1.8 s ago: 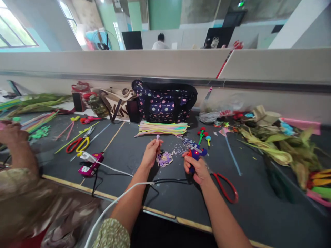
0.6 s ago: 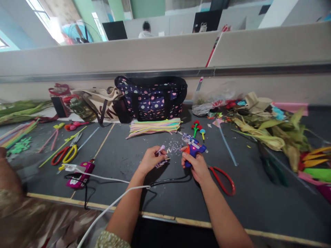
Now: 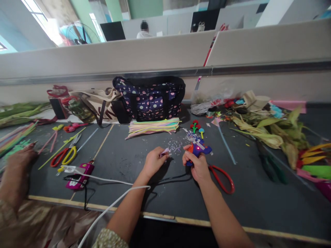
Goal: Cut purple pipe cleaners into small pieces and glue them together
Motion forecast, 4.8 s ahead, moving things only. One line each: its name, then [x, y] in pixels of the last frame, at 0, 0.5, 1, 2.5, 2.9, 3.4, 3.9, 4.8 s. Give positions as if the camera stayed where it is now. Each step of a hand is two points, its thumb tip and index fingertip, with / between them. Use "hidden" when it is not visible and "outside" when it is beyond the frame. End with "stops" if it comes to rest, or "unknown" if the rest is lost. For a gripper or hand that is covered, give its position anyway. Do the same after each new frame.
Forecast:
blue hot glue gun: [198, 148] [194, 148] [190, 149] [179, 145] [173, 150] stops
light purple pipe cleaner stem with rounded tip: [165, 152] [156, 149] [151, 143] [152, 142] [148, 141] stops
left hand: [168, 156]/[167, 157] [159, 153]/[157, 155] [152, 143]/[156, 144] [153, 146]/[155, 144] [150, 144]/[151, 142] [151, 145]/[153, 144] [150, 144]/[151, 144] [148, 143]/[151, 142]
right hand: [187, 152]/[187, 149] [182, 152]/[183, 150] [179, 153]/[181, 150] [167, 152]/[169, 149] [163, 156]/[164, 156] stops

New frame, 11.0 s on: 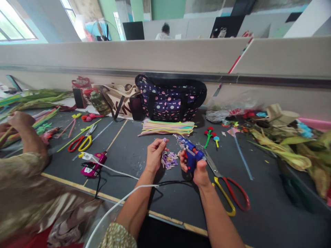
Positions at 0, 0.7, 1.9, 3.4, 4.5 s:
right hand: [204, 164]/[183, 156] [213, 157]/[188, 156] [193, 154]/[186, 156] [183, 158]/[182, 165] [182, 154]/[186, 152]

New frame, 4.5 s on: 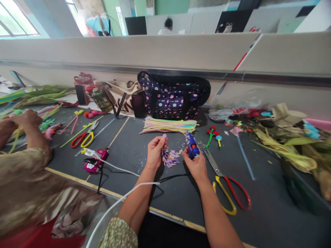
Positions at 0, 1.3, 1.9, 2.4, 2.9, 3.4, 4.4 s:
blue hot glue gun: [192, 146] [179, 146] [185, 145] [180, 147] [185, 147] [191, 147] hidden
light purple pipe cleaner stem with rounded tip: [164, 138] [160, 137] [163, 138] [165, 138] [166, 139] [174, 145] [178, 145]
left hand: [165, 139]/[166, 140] [161, 137]/[162, 139] [163, 138]/[165, 140] [165, 139]/[166, 141] [171, 142]/[171, 144] [181, 151]/[178, 152] [180, 147]/[181, 148]

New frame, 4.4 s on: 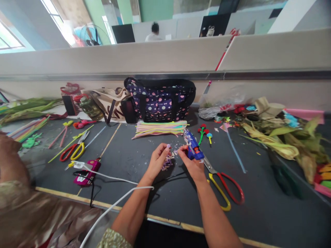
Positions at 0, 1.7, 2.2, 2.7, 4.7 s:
blue hot glue gun: hidden [191, 146] [191, 146] [191, 147] [180, 153]
light purple pipe cleaner stem with rounded tip: [168, 147] [174, 153] [174, 153] [175, 152] hidden
left hand: [170, 149]/[171, 150] [175, 153]/[177, 156] stops

